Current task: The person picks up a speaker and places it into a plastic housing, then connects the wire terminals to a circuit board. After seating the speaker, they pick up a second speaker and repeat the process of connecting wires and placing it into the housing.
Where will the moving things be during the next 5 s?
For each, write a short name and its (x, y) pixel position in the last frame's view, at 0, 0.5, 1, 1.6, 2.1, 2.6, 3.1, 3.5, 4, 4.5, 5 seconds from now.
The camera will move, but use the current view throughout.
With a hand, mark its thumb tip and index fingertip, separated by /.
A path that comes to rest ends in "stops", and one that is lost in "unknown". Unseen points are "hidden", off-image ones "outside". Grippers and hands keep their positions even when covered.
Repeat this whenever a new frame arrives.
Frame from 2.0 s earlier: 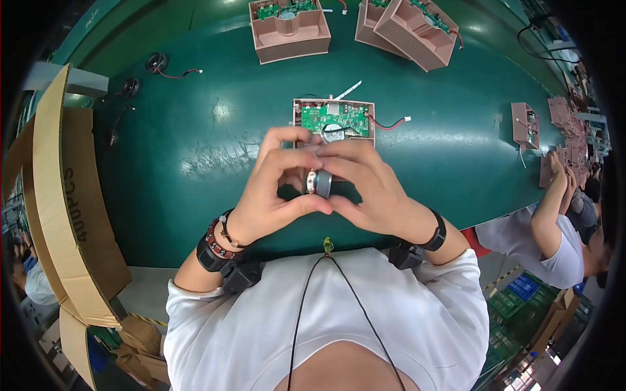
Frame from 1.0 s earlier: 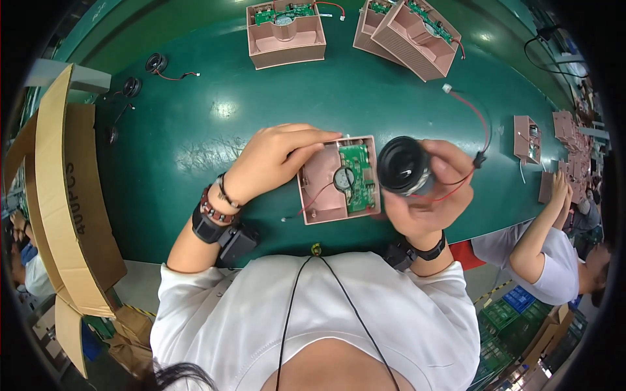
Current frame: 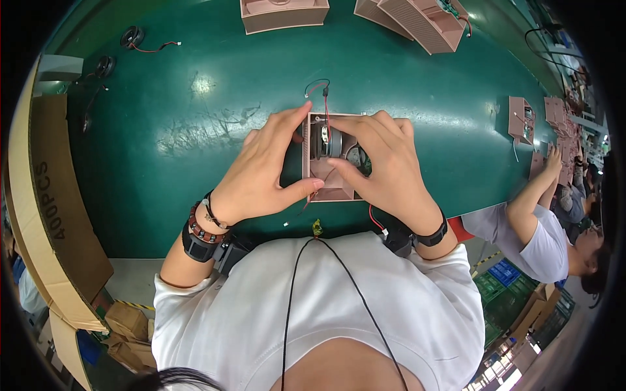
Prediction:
left hand: (317, 187)/(309, 104) (319, 185)/(311, 104) (319, 186)/(311, 107) (317, 185)/(311, 107) (318, 185)/(312, 108) (318, 184)/(311, 108) (316, 182)/(309, 106) (318, 181)/(308, 107) (318, 186)/(313, 146) (316, 185)/(312, 138) (323, 180)/(288, 144)

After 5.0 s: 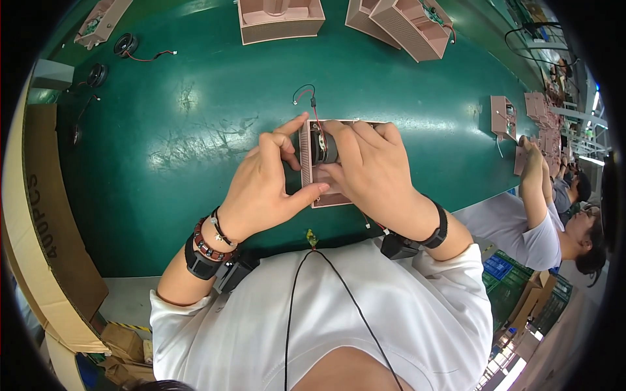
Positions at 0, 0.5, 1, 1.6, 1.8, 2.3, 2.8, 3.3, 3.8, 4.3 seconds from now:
pink plastic housing with circuit board: (102, 20) (102, 20) (102, 20) (102, 20) (102, 20) (102, 20) outside outside outside outside
left hand: (320, 187)/(285, 153) (317, 190)/(304, 150) (323, 191)/(285, 150) (322, 189)/(317, 157) (320, 187)/(315, 159) (286, 133)/(284, 118) outside outside (270, 2)/outside (332, 97)/(331, 76)
right hand: (326, 169)/(327, 126) (323, 175)/(308, 111) (326, 172)/(311, 109) (330, 166)/(299, 114) (327, 143)/(293, 106) (338, 110)/(340, 105) (366, 112)/(371, 107) (376, 114)/(378, 108) (364, 113)/(346, 102) (362, 101)/(359, 92)

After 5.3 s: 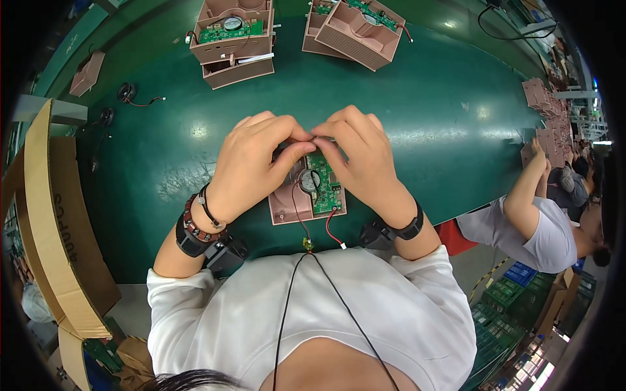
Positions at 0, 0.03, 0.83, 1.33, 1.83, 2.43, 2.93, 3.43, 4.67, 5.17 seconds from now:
left hand: (308, 149)/(298, 144) (308, 149)/(298, 144) (303, 151)/(300, 147) (295, 150)/(293, 144) (265, 158)/(261, 155) (269, 158)/(265, 154) (270, 160)/(266, 155) (271, 162)/(270, 155) (266, 161)/(268, 155) (265, 161)/(267, 154)
right hand: (318, 141)/(320, 133) (319, 142)/(320, 134) (323, 142)/(325, 142) (319, 152)/(322, 147) (316, 180)/(318, 173) (321, 172)/(324, 166) (324, 149)/(332, 144) (322, 155)/(330, 152) (327, 155)/(331, 149) (331, 146)/(333, 142)

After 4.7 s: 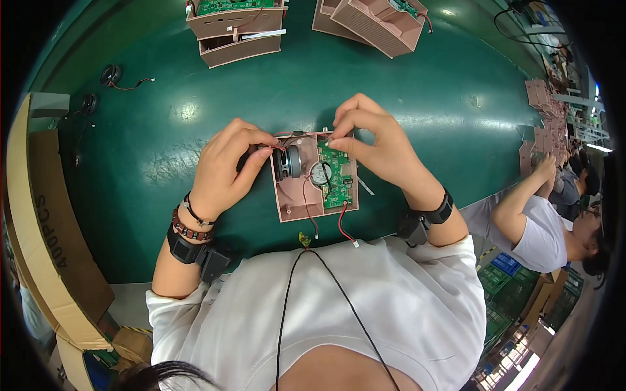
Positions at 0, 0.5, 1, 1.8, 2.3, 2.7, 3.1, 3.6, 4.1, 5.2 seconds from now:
pink plastic housing with circuit board: (114, 10) (114, 10) (114, 10) (114, 10) (114, 10) (114, 10) (114, 10) (114, 10) (488, 13) (173, 113)
right hand: (334, 144)/(340, 138) (339, 135)/(342, 131) (339, 137)/(343, 132) (329, 138)/(334, 134) (330, 140)/(335, 136) (328, 138)/(333, 133) (323, 137)/(328, 133) (276, 131)/(274, 122) (260, 136)/(247, 104) (327, 146)/(327, 142)

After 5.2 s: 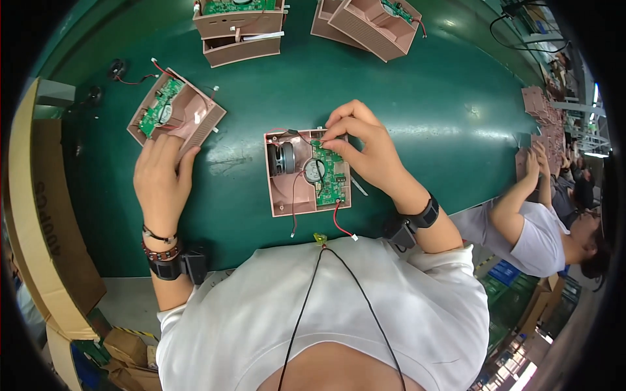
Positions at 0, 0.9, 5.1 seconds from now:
right hand: (326, 146)/(326, 141) (331, 144)/(330, 141) (330, 165)/(328, 159)

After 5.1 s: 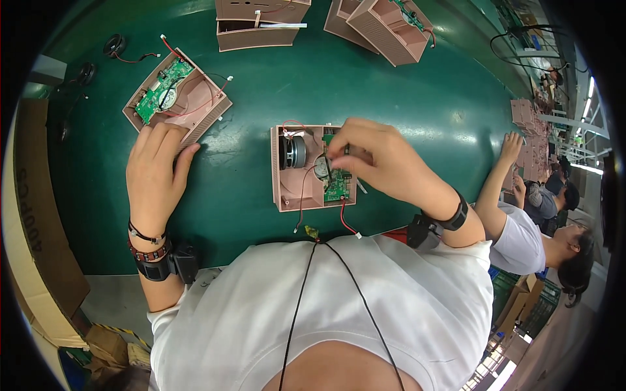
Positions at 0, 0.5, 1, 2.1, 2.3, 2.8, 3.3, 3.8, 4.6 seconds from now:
right hand: (334, 163)/(333, 156) (362, 119)/(356, 113) (340, 142)/(333, 135) (343, 145)/(340, 147) (342, 143)/(340, 145) (348, 137)/(348, 132) (356, 114)/(354, 114) (339, 129)/(344, 126) (331, 132)/(333, 129)

